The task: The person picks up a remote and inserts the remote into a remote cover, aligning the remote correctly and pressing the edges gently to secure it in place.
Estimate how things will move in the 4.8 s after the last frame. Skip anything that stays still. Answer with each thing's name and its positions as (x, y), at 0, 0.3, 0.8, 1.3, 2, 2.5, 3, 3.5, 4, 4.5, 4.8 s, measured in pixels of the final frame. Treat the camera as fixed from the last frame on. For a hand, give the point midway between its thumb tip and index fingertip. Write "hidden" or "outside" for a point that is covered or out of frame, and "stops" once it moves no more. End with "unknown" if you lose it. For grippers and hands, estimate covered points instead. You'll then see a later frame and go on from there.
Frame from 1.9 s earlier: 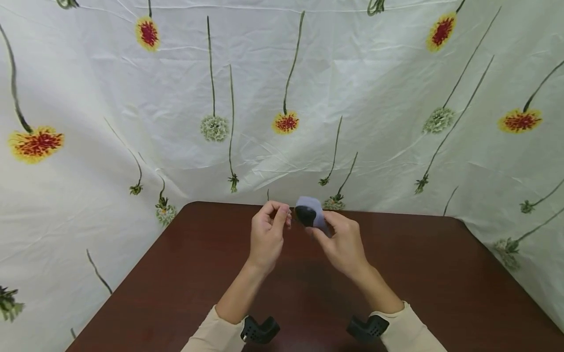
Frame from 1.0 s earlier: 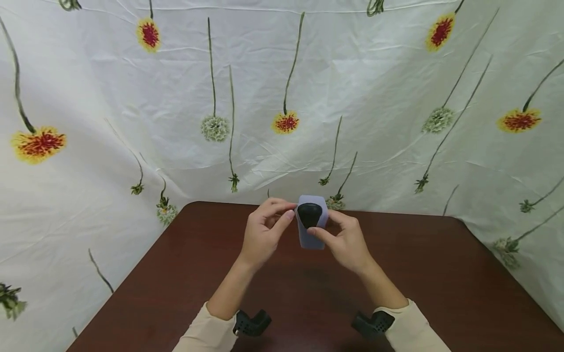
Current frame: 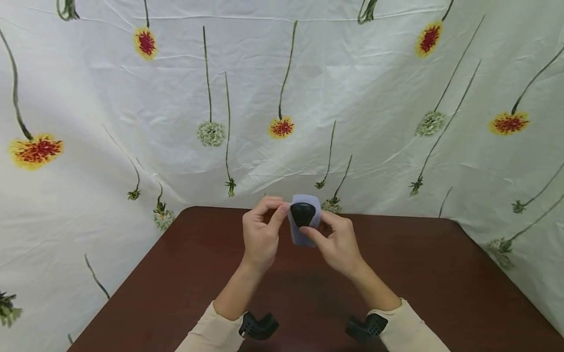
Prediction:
left hand: (279, 206) (285, 204) (288, 213) (290, 217) (293, 220) (291, 218) (288, 220) (284, 217) (282, 214) stops
right hand: (290, 224) (290, 219) (294, 217) (306, 218) (309, 217) (305, 216) (300, 217) (294, 223) stops

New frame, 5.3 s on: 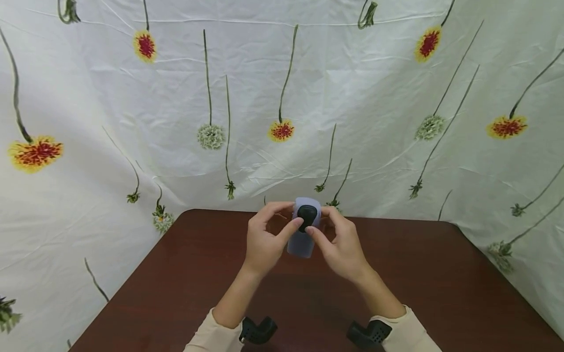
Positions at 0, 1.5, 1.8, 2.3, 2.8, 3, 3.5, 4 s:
black remote control: (305, 224) (311, 223) (310, 223) (307, 227) (303, 230) (303, 232) (306, 236) (307, 241)
translucent silicone remote cover: (304, 228) (309, 223) (309, 224) (307, 229) (303, 231) (303, 233) (306, 237) (307, 242)
left hand: (288, 214) (299, 221) (298, 220) (296, 219) (291, 216) (291, 217) (291, 215) (290, 220)
right hand: (298, 222) (317, 213) (316, 214) (313, 215) (306, 211) (302, 214) (301, 215) (297, 221)

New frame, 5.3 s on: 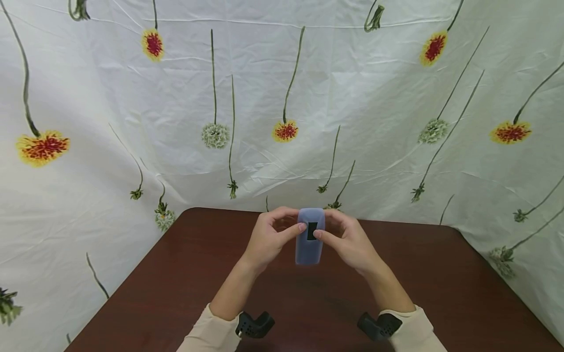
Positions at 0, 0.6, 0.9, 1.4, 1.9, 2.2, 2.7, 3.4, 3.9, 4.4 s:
black remote control: (309, 236) (312, 221) (311, 221) (307, 223) (309, 222) (311, 216) (315, 206) (317, 212) (311, 218) (314, 228)
translucent silicone remote cover: (309, 237) (312, 221) (311, 221) (307, 223) (309, 222) (311, 216) (315, 206) (317, 212) (311, 218) (314, 228)
right hand: (301, 224) (303, 223) (303, 221) (300, 226) (300, 231) (303, 227) (315, 206) (310, 212) (306, 216) (310, 223)

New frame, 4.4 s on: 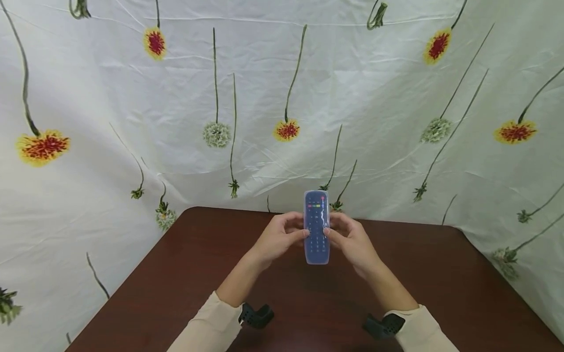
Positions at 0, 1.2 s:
black remote control: (316, 228) (318, 278)
translucent silicone remote cover: (316, 228) (318, 278)
left hand: (299, 226) (299, 272)
right hand: (312, 223) (311, 275)

